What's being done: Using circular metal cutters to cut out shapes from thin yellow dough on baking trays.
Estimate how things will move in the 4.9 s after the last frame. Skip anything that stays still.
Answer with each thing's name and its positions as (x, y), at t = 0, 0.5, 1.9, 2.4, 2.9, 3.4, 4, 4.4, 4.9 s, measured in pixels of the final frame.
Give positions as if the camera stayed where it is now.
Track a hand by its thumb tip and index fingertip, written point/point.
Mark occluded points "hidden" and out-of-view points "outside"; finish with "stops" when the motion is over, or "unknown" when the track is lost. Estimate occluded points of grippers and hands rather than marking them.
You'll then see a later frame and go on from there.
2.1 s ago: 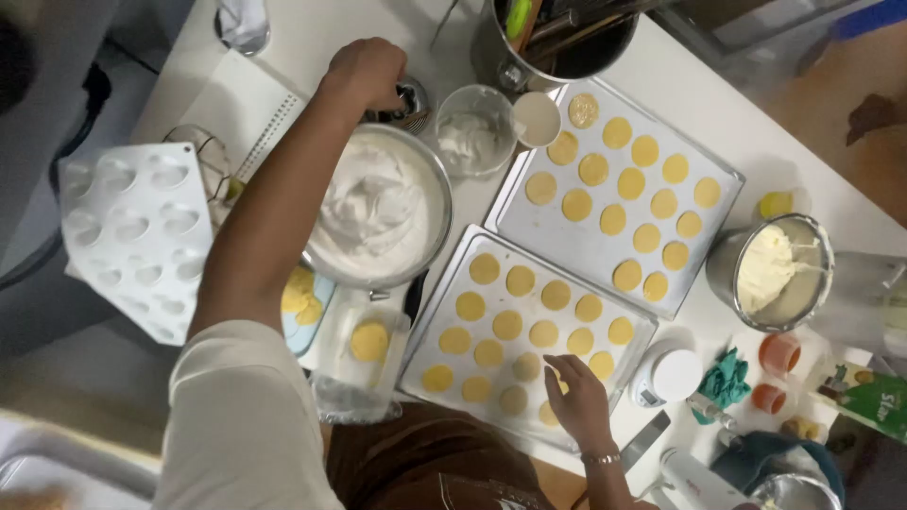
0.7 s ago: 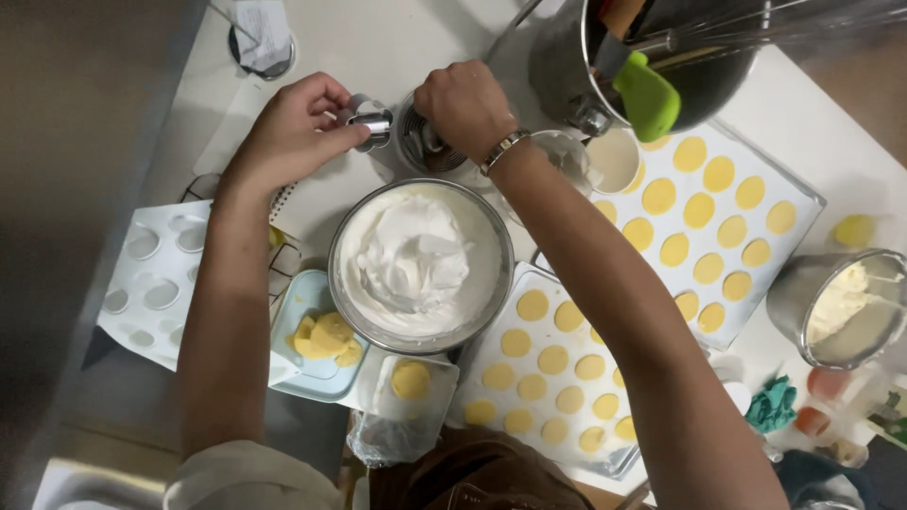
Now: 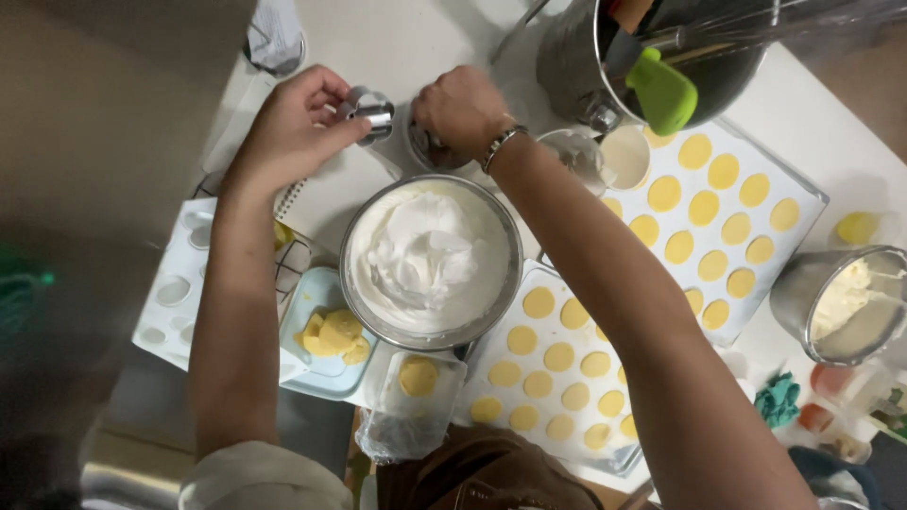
medium round metal cutter: (371, 115) (372, 121) (666, 358) (693, 373) (692, 365) (689, 317) (704, 314) (698, 320) (688, 282)
large round metal cutter: (363, 112) (365, 118) (636, 351) (672, 274) (665, 286) (605, 317) (599, 342) (543, 291) (510, 296)
small nested metal cutters: hidden hidden hidden (680, 383) (678, 379) (666, 324) (610, 343) (543, 289) (511, 296)
left hand: (368, 129)/(353, 105) (369, 134)/(354, 111) (652, 376)/(672, 326) (686, 296)/(709, 255) (682, 303)/(702, 262) (636, 335)/(641, 289) (618, 358)/(637, 325) (587, 309)/(580, 296) (579, 331)/(561, 293)
right hand: (436, 111)/(441, 115) (458, 135)/(459, 115) (663, 351)/(665, 348) (693, 369)/(700, 365) (702, 368)/(704, 361) (696, 319)/(699, 313) (646, 341)/(658, 328) (681, 336)/(719, 305) (672, 298)/(705, 265)

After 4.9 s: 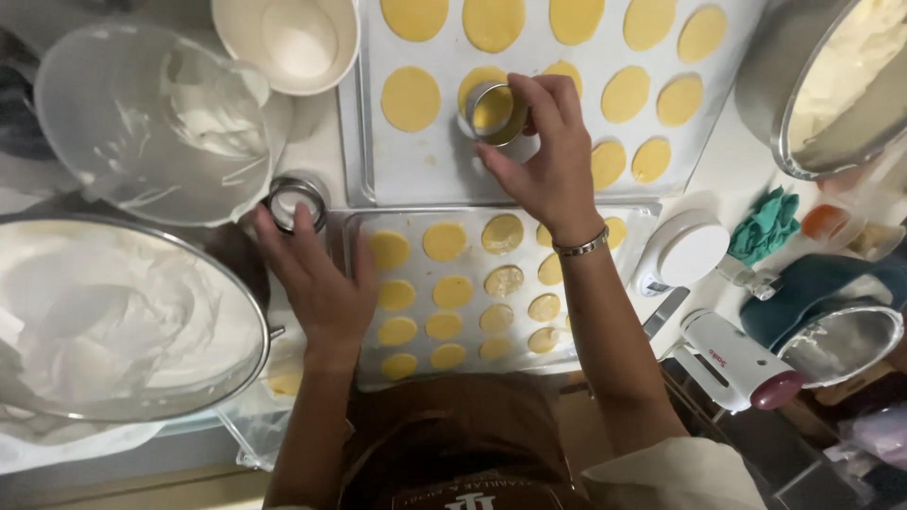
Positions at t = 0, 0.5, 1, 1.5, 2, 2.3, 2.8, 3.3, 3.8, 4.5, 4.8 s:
medium round metal cutter: (495, 113) (488, 98) (483, 90) (467, 100) (451, 111) (455, 109) (486, 111) (549, 136) (516, 166) (509, 119) (508, 109)
left hand: (364, 240)/(299, 207) (370, 241)/(317, 210) (371, 241)/(318, 212) (396, 265)/(355, 241) (402, 257)/(391, 226) (405, 256)/(391, 220) (397, 240)/(387, 213) (451, 103)/(432, 81) (432, 89)/(432, 81) (431, 92)/(439, 79) (444, 101)/(441, 83)
right hand: (481, 145)/(510, 77) (471, 133)/(501, 60) (468, 139)/(489, 44) (442, 37)/outside (432, 84)/outside (463, 135)/(442, 84) (485, 148)/(492, 91) (556, 152)/(559, 95) (521, 164)/(511, 148) (490, 114)/(501, 101) (486, 112)/(497, 103)

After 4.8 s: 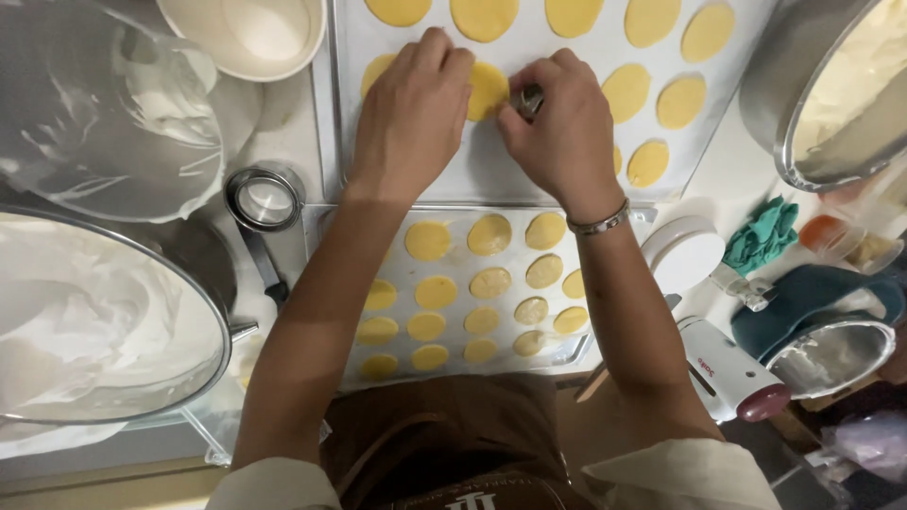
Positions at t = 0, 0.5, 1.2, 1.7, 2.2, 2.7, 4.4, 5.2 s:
medium round metal cutter: (529, 99) (539, 69) (531, 59) (538, 82) (470, 217) (415, 324) (299, 149) (331, 183)
small yellow dough scrap: (471, 57) (471, 62) (443, 55) (430, 86) (433, 248) (378, 296) hidden hidden
left hand: (461, 86)/(461, 66) (454, 76)/(455, 64) (448, 65)/(444, 46) (439, 97)/(435, 78) (423, 235)/(441, 224) (354, 287)/(377, 277) unknown
right hand: (505, 102)/(517, 92) (516, 71)/(523, 63) (494, 58)/(514, 58) (499, 83)/(508, 86) (435, 264)/(428, 250) (392, 327)/(371, 304) (301, 180)/(277, 115) (337, 210)/(314, 147)

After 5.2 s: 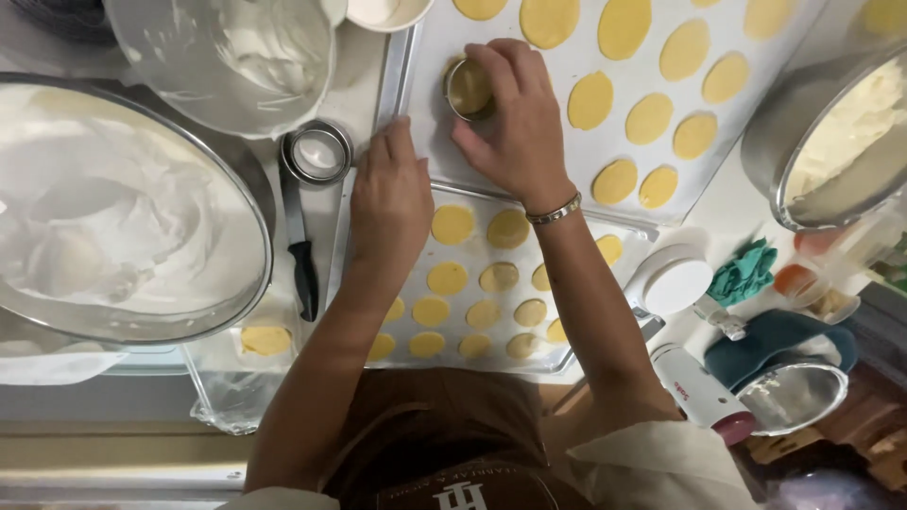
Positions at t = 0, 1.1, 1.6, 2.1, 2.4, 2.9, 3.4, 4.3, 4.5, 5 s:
medium round metal cutter: (472, 88) (575, 162) (606, 161) (626, 117) (626, 115) (623, 113) (637, 124) (647, 119) (676, 127) (646, 136)
yellow dough disc: (590, 101) (590, 101) (590, 101) (590, 101) (590, 101) (590, 101) (610, 120) (629, 126) (634, 128) (611, 131)
bunch of thin yellow dough trimmings: hidden (562, 142) (517, 197) (542, 238) (538, 238) hidden hidden (582, 124) (587, 121) (608, 140)
left hand: (423, 160)/(405, 120) (549, 161)/(553, 141) (496, 176)/(506, 186) (539, 210)/(554, 222) (536, 218)/(559, 223) (539, 179)/(555, 186) (566, 134)/(577, 128) (587, 101)/(580, 113) (600, 125)/(597, 131) (624, 152)/(620, 135)
right hand: (460, 123)/(478, 44) (615, 163)/(571, 131) (629, 168)/(617, 132) (602, 146)/(646, 89) (600, 146)/(645, 86) (595, 140)/(641, 83) (616, 151)/(665, 107) (624, 148)/(674, 102) (656, 148)/(691, 104) (630, 159)/(662, 123)

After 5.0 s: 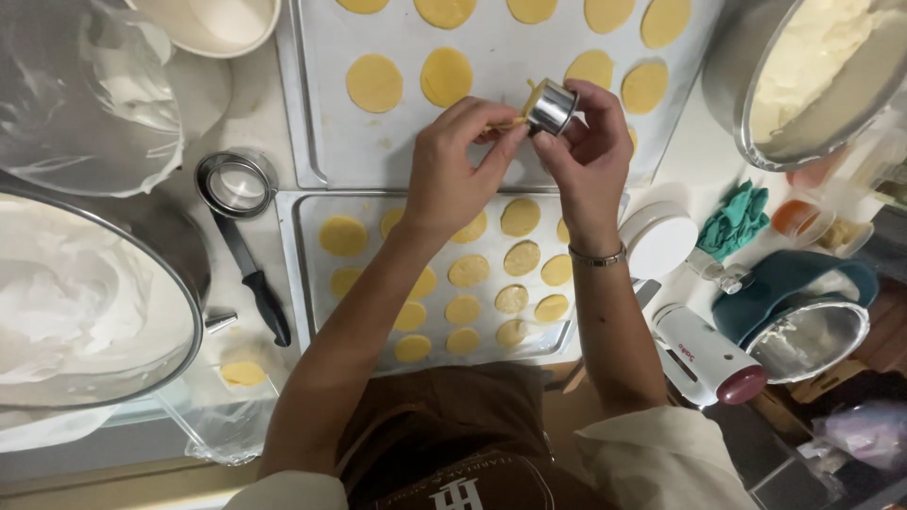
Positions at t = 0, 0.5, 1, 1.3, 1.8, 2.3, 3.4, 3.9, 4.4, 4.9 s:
medium round metal cutter: (551, 108) (532, 81) (521, 183) (535, 197) (483, 152) outside outside outside stops
yellow dough disc: (533, 101) (501, 52) stops
bunch of thin yellow dough trimmings: (503, 123) (481, 163) (464, 194) (446, 171) (388, 160) (312, 145) hidden hidden hidden (336, 76)
left hand: (524, 133)/(515, 115) (450, 133)/(450, 151) (463, 163)/(482, 164) (439, 174)/(455, 176) (393, 164)/(405, 160) (285, 115)/(317, 126) (276, 13)/outside outside (345, 5)/outside (363, 41)/(356, 25)
right hand: (540, 137)/(570, 88) (518, 101)/(554, 47) (538, 199)/(549, 137) (533, 209)/(530, 162) (475, 179)/(495, 114) outside outside outside outside outside

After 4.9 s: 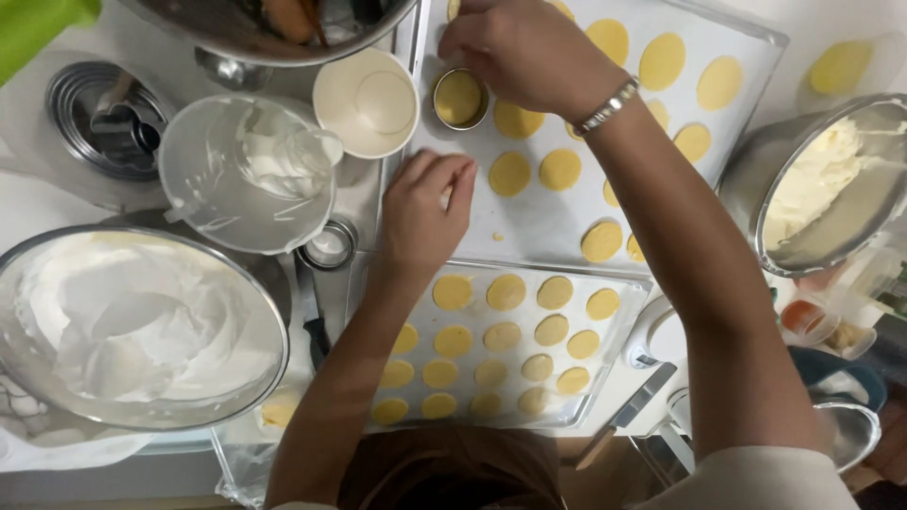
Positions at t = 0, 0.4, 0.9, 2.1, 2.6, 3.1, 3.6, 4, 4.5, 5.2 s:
medium round metal cutter: (459, 98) (459, 98) (443, 94) (500, 93) (539, 152) (510, 297) (447, 364) (403, 441) (396, 474) (406, 474)
bunch of thin yellow dough trimmings: (446, 191) (412, 284) hidden hidden hidden (466, 298) (428, 374) (412, 421) hidden hidden
left hand: (471, 170)/(466, 158) (393, 292)/(410, 279) (400, 343)/(417, 337) (396, 327)/(405, 317) (449, 197)/(464, 184) (458, 297)/(465, 289) (405, 357)/(433, 345) (397, 405)/(415, 399) (328, 472)/(334, 461) (302, 483)/(307, 481)
right hand: (469, 64)/(458, 60) (589, 162)/(591, 152) (442, 122)/(447, 69) (518, 87)/(513, 87) (577, 142)/(536, 131) (538, 298)/(502, 261) (450, 380)/(451, 336) (400, 463)/(398, 431) (392, 494)/(395, 463) (400, 487)/(407, 465)

